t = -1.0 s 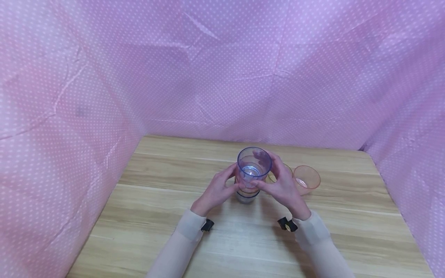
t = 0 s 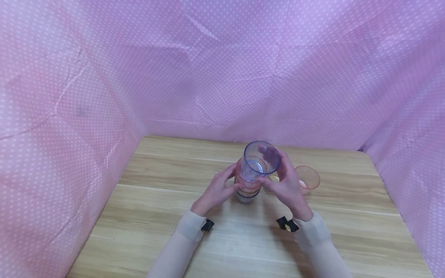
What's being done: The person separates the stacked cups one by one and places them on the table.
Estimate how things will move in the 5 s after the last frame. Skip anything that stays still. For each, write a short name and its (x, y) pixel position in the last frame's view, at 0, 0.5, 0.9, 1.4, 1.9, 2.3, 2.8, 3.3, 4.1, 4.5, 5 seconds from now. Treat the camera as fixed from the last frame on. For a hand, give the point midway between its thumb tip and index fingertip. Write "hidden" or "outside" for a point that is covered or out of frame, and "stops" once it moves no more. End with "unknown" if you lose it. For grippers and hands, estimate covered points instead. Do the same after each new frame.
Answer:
blue translucent cup: (260, 161) (266, 160) (274, 163) (288, 165) (305, 168) (314, 170) (327, 171) (337, 171) (343, 174) (344, 175) (344, 177)
right hand: (261, 163) (267, 163) (276, 165) (290, 169) (306, 170) (315, 173) (329, 174) (339, 176) (349, 178) (349, 179) (348, 181)

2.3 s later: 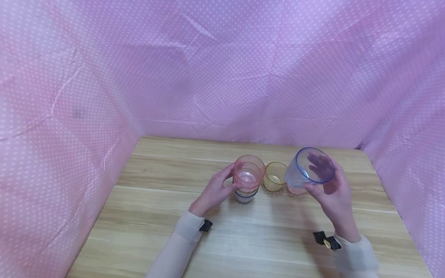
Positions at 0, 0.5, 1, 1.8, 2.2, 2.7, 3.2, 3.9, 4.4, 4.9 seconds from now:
blue translucent cup: (310, 168) (323, 168) (333, 169) (339, 171) (341, 173) (341, 175) (335, 178) (331, 181) stops
right hand: (312, 171) (325, 172) (336, 173) (346, 175) (346, 177) (345, 179) (339, 182) (335, 185) stops

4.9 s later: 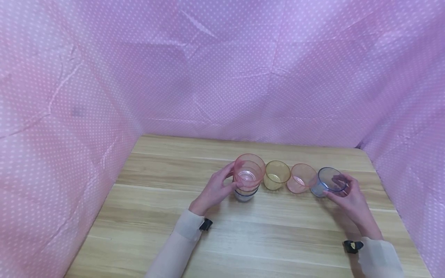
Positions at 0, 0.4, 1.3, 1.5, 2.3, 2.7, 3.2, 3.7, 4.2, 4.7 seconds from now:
right hand: (334, 185) (337, 183) (324, 175) (309, 175) (262, 174) (256, 172) (256, 172) (252, 173) stops

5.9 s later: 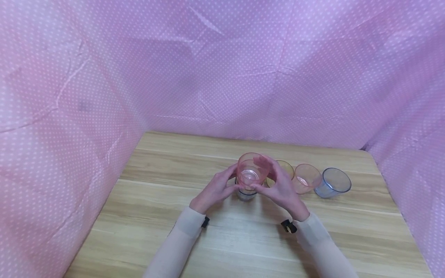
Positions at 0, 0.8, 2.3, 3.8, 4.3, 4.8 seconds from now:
pink translucent cup: (252, 170) (253, 169) (267, 164) (308, 173) (319, 178) (326, 183)
right hand: (254, 172) (255, 171) (269, 167) (311, 178) (322, 184) (332, 188)

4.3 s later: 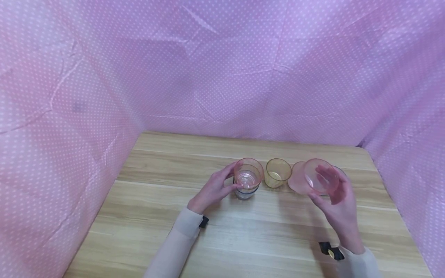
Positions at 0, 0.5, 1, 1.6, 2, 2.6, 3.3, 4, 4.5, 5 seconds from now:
pink translucent cup: (316, 177) (323, 181) (328, 187) (330, 196) (332, 201) (335, 206) stops
right hand: (319, 183) (330, 186) (333, 193) (336, 202) (338, 207) (341, 210) (352, 204) (318, 186) (281, 183) (259, 177)

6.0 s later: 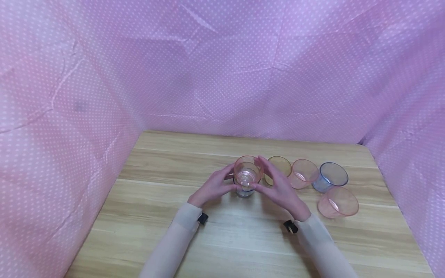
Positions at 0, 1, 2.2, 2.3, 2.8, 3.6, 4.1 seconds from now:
pink translucent cup: (248, 171) (249, 171) (249, 171) (249, 171) (249, 171) (262, 166) (275, 170)
right hand: (253, 173) (248, 174) (249, 174) (249, 174) (250, 173) (262, 170) (276, 173)

